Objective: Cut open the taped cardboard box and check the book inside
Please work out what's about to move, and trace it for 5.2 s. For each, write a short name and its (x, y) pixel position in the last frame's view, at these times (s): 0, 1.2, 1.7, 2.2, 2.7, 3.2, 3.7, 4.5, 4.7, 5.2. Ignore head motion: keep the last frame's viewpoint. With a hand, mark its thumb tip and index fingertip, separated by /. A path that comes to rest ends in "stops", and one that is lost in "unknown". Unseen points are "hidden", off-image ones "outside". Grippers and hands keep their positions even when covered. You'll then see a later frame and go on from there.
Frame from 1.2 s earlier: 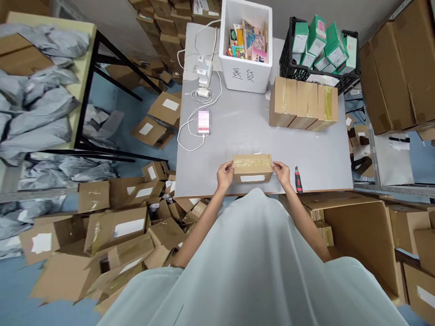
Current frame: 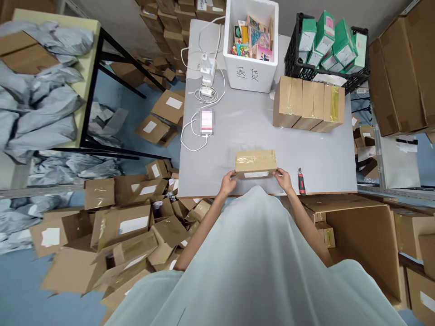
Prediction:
small taped cardboard box with white label: (256, 164) (256, 165) (262, 168) (273, 167) (258, 166) (257, 163) (257, 168) (258, 162) (257, 163) (247, 161)
left hand: (237, 177)/(239, 171) (238, 166)/(236, 163) unknown
right hand: (273, 172)/(271, 169) (273, 166)/(273, 167) (284, 166)/(284, 168) (278, 170)/(279, 167) (270, 168)/(270, 169) (273, 165)/(270, 165) (266, 178)/(268, 182) (271, 167)/(270, 162) (270, 167)/(268, 162) (272, 167)/(269, 166)

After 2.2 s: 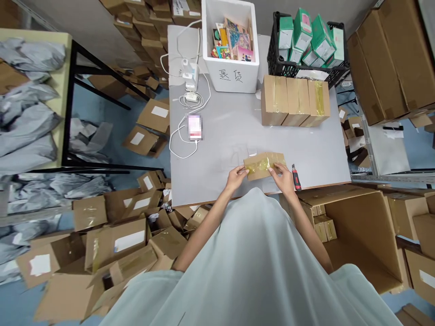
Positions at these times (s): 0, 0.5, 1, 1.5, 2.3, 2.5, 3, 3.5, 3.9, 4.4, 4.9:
small taped cardboard box with white label: (264, 166) (250, 166) (247, 163) (249, 169) (248, 162) (247, 163) (237, 162) (236, 163) (244, 161) (253, 159) (253, 159)
left hand: (247, 170)/(246, 166) (237, 171)/(234, 164) (233, 166)/(231, 161) (238, 175)/(240, 179) (237, 166)/(236, 161) (237, 168)/(236, 162) (215, 163)/(214, 162) (209, 157)/(212, 158) unknown
right hand: (269, 169)/(270, 165) (262, 167)/(262, 168) (263, 164)/(261, 164) (260, 177)/(262, 181) (263, 166)/(261, 161) (261, 166)/(259, 161) (264, 166)/(261, 165) (269, 162)/(267, 165) (283, 144)/(282, 147) (310, 110)/(320, 115) (308, 117)/(317, 119)

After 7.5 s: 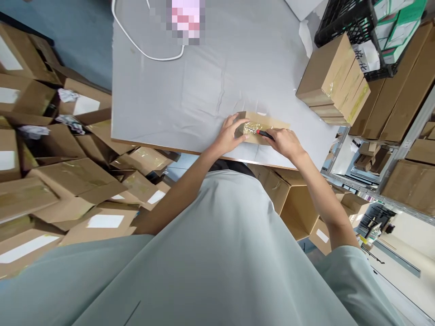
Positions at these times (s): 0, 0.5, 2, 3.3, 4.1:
small taped cardboard box with white label: (262, 128) (258, 128) (271, 131) (265, 135) (266, 133)
red and black utility knife: (264, 134) (261, 130) (304, 144) hidden (269, 148)
left hand: (250, 136)/(248, 121) (248, 135)/(248, 120) (249, 135)/(242, 120) (249, 124)/(247, 118) (249, 122)/(251, 119)
right hand: (263, 136)/(266, 137) (255, 127)/(262, 130) (290, 143)/(285, 141) unknown

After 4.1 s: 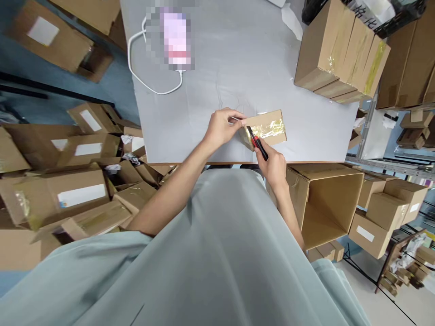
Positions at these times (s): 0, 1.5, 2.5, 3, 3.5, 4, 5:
red and black utility knife: (258, 144) (255, 147) (293, 148) (286, 137) (285, 131) (290, 139) (300, 137)
left hand: (244, 122)/(246, 120) (243, 124)/(249, 124) (280, 131)/(283, 125) (279, 131)/(281, 125) (280, 131)/(283, 125) (283, 133)/(288, 127) (270, 135)/(268, 120)
right hand: (258, 149)/(257, 137) (260, 155)/(260, 150) (295, 154)/(295, 141) (287, 142)/(288, 130) (289, 141)/(290, 126) (290, 144)/(293, 134) (299, 139)/(292, 144)

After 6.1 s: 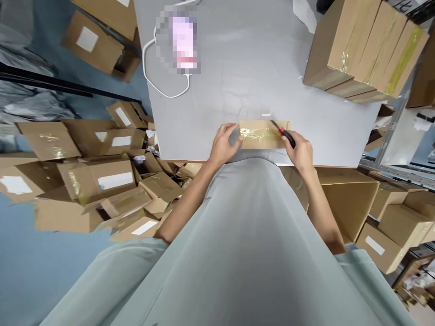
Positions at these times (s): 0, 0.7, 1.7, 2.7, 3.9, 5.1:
small taped cardboard box with white label: (264, 135) (263, 134) (254, 133) (271, 138) (273, 138) (274, 141)
red and black utility knife: (285, 135) (256, 137) (309, 136) (301, 136) (267, 150) (263, 158)
left hand: (240, 139)/(240, 125) (245, 141)/(244, 128) (235, 140)/(230, 126) (253, 130)/(253, 124) (256, 128)/(260, 126) (256, 131)/(259, 132)
right hand: (284, 137)/(283, 133) (256, 138)/(260, 137) (304, 137)/(303, 139) (292, 140)/(294, 145) (268, 157)/(270, 145) (265, 168)/(266, 162)

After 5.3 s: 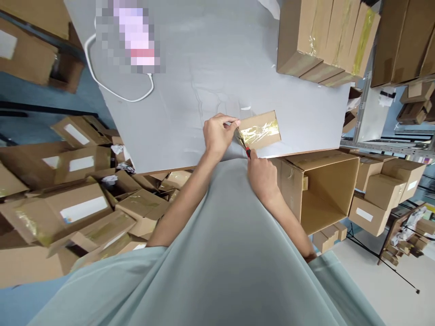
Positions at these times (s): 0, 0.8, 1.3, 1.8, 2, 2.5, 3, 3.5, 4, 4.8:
small taped cardboard box with white label: (258, 131) (261, 127) (259, 128) (262, 135) (263, 135) (262, 136) (262, 137) (265, 138) (248, 131) (232, 131)
red and black utility knife: (247, 150) (288, 138) (282, 133) (287, 144) (288, 150) (286, 145) (286, 145) (288, 162) (297, 148) (285, 141)
left hand: (238, 122)/(240, 123) (275, 131)/(275, 126) (273, 132)/(273, 127) (272, 138)/(275, 133) (272, 139)/(275, 134) (275, 141)/(277, 135) (274, 142)/(278, 136) (277, 141)/(280, 137) (247, 136)/(244, 118) (208, 134)/(201, 131)
right hand: (253, 161)/(252, 154) (285, 145)/(283, 135) (282, 144)/(281, 132) (285, 152)/(285, 140) (286, 158)/(286, 147) (285, 151)/(286, 139) (284, 151)/(286, 140) (287, 167)/(287, 159) (292, 150)/(295, 145) (262, 128)/(254, 132)

